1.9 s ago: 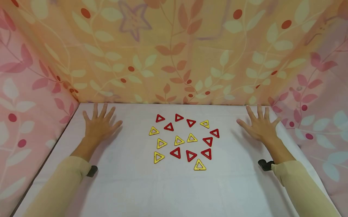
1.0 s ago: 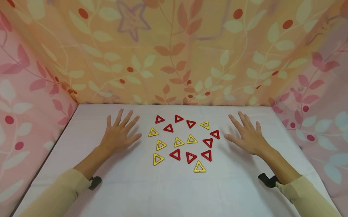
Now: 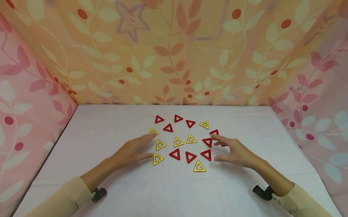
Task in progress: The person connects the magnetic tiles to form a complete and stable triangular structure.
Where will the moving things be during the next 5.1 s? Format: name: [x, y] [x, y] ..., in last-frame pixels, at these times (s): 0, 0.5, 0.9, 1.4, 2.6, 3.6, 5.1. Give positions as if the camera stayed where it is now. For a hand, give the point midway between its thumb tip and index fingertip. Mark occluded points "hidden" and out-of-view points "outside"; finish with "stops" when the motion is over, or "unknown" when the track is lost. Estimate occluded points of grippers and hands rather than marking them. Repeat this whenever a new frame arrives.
yellow triangular magnetic tile: [158, 159] [158, 159] [158, 159] [159, 160] [170, 167] [174, 167] [176, 167]
yellow triangular magnetic tile: [199, 167] [199, 167] [199, 167] [199, 168] [191, 170] [186, 169] [183, 167]
left hand: [154, 147] [155, 155] [156, 157] [159, 160] [171, 163] [175, 164] [175, 162]
right hand: [212, 149] [204, 163] [200, 166] [198, 168] [189, 171] [184, 170] [182, 168]

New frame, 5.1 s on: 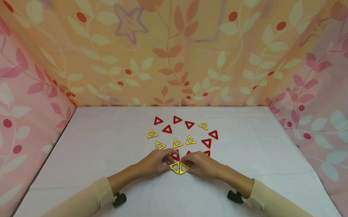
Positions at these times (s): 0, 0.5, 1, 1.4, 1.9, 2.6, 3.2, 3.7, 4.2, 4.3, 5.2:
red triangular magnetic tile: [189, 154] [189, 154] [189, 154] [189, 154] [189, 154] [189, 158] [188, 161] [188, 162] stops
right hand: [182, 169] [182, 169] [182, 170] [182, 169] [190, 152] [189, 156] [188, 160] [188, 160] [187, 161] stops

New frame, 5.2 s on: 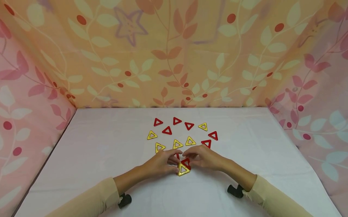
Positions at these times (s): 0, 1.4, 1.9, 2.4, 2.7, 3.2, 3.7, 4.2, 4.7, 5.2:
yellow triangular magnetic tile: [179, 169] [180, 169] [180, 169] [182, 168] [184, 168] [185, 168] [188, 164] [188, 162] stops
yellow triangular magnetic tile: [184, 170] [184, 170] [184, 170] [185, 169] [187, 169] [189, 168] [191, 165] [192, 162] stops
red triangular magnetic tile: [186, 164] [184, 166] [184, 165] [184, 165] [185, 164] [185, 163] [191, 159] stops
left hand: [181, 164] [183, 163] [183, 163] [183, 163] [184, 161] [183, 160] [179, 152] [177, 154] [178, 157] [179, 157]

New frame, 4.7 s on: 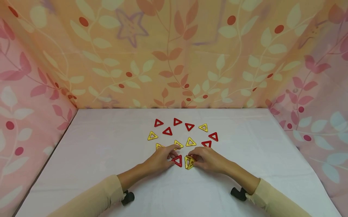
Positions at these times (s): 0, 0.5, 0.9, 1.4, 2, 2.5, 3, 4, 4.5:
red triangular magnetic tile: [178, 161] [180, 162] [180, 161] [181, 161] [183, 162] [184, 161] [185, 162] [184, 161] [183, 164]
left hand: [178, 157] [179, 158] [179, 158] [181, 157] [184, 156] [186, 156] [188, 156] [186, 157] [184, 158]

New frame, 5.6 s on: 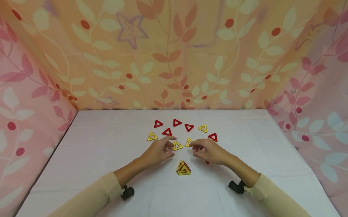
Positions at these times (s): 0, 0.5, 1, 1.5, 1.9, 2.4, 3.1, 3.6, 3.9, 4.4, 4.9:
left hand: [175, 148] [172, 136] [176, 141] [177, 138] [177, 137] [178, 136] [178, 138] [179, 137] [180, 137] [184, 137] [184, 136]
right hand: [191, 152] [195, 138] [192, 144] [191, 144] [190, 143] [187, 142] stops

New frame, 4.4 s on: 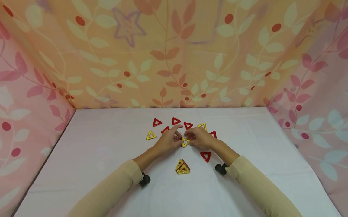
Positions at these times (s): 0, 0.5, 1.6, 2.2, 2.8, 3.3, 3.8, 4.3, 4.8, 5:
red triangular magnetic tile: [206, 156] [206, 156] [206, 156] [206, 157] [203, 155] [197, 154] [193, 151] [190, 150] stops
right hand: [186, 141] [186, 141] [206, 152] [208, 158] [203, 156] [197, 154] [192, 152] [190, 151] stops

